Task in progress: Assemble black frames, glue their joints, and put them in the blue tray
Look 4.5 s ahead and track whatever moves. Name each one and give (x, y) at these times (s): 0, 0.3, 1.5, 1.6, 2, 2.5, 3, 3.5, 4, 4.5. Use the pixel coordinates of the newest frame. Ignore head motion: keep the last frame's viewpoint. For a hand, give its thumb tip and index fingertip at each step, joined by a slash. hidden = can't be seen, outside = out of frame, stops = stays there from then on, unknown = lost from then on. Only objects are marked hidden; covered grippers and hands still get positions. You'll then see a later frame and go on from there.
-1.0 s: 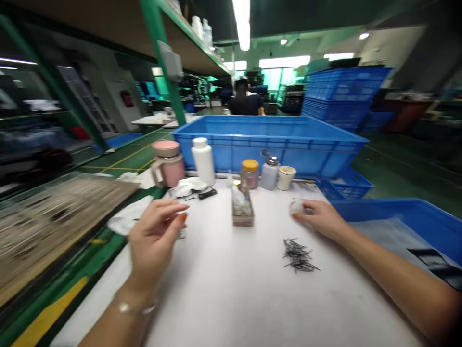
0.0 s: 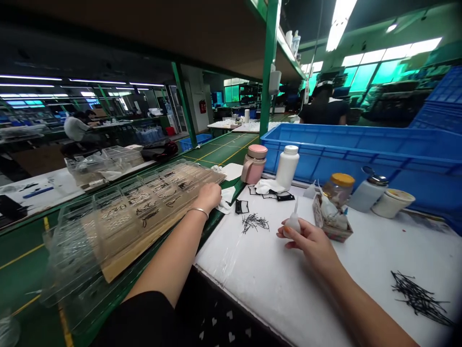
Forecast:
small translucent glue bottle: (292, 224) (294, 224) (301, 220) (302, 220) (305, 222) (296, 225) stops
white wiping cloth: (268, 186) (268, 186) (271, 182) (271, 180) (301, 205) (286, 207) (272, 202) (287, 209) (283, 210) (271, 203)
left hand: (225, 195)/(220, 194) (227, 193)/(223, 189) (276, 170)/(272, 172) (278, 167)/(275, 171) (299, 199)/(299, 197) (283, 195)/(284, 193) (270, 189)/(270, 190) (290, 203)/(292, 204) (280, 196)/(281, 199) (265, 186)/(266, 187)
right hand: (284, 227)/(282, 226) (286, 224)/(284, 225) (293, 221)/(291, 224) (295, 220)/(292, 223) (298, 220)/(296, 230) (289, 224)/(285, 227) (291, 226)/(290, 236) (292, 223)/(287, 231) stops

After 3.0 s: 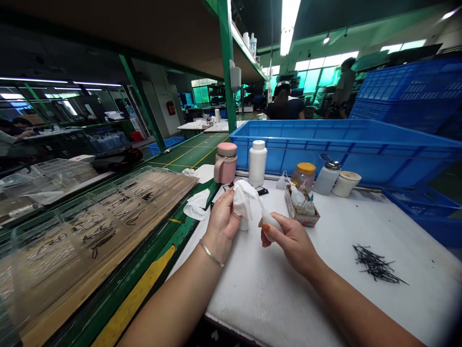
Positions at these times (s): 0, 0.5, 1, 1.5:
white wiping cloth: (245, 200) (259, 206) (255, 207) (244, 202)
left hand: (240, 187)/(241, 189) (260, 200)/(263, 200) (250, 193)/(251, 196) (234, 185)/(236, 186)

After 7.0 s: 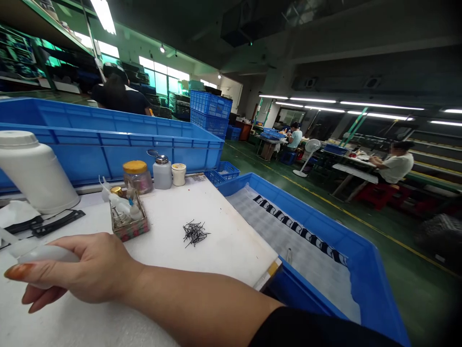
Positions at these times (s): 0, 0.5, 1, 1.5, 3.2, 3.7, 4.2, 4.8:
black rectangular plastic frame: hidden hidden hidden outside (23, 225) (46, 236) (112, 243) (144, 209)
small translucent glue bottle: hidden hidden (50, 243) (124, 194) (178, 200) stops

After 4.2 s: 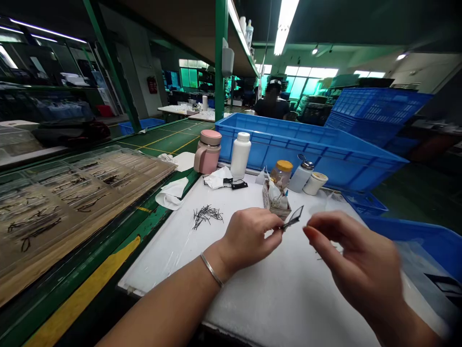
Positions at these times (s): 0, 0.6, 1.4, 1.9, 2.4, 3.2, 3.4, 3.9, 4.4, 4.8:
black rectangular plastic frame: (292, 219) (310, 205) (328, 198) (311, 207) (286, 222) (283, 227) (283, 228) (286, 228) (287, 227) (281, 227)
thin black strip: hidden hidden hidden (303, 249) (284, 233) (286, 232) (286, 232) (289, 232) hidden hidden
left hand: (279, 229)/(283, 231) (279, 221)/(282, 209) (327, 258)/(321, 260) (299, 247)/(308, 250) (280, 234)/(288, 233) (280, 230)/(285, 231) (281, 230)/(285, 230) (283, 230)/(287, 231) (281, 226)/(284, 218) (282, 226)/(276, 208)

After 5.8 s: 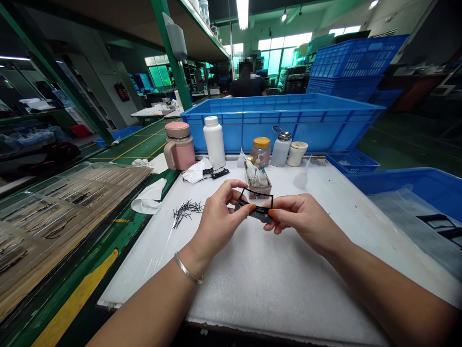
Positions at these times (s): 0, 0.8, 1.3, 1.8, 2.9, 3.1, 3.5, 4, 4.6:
black rectangular plastic frame: (255, 204) (255, 205) (256, 206) (257, 207) (266, 196) (266, 196) (269, 193) (272, 193) (273, 190)
left hand: (253, 204)/(248, 188) (254, 205)/(248, 188) (254, 207)/(249, 189) (252, 204)/(245, 185) (195, 202)/(200, 205) (207, 191)/(206, 196) (234, 209)/(227, 211) unknown
right hand: (267, 212)/(257, 213) (267, 213)/(260, 215) (265, 212)/(260, 212) (267, 211)/(270, 219) (276, 197)/(275, 205) (277, 197)/(275, 205) (281, 195)/(278, 203) (287, 194)/(281, 202) (283, 196)/(276, 196)

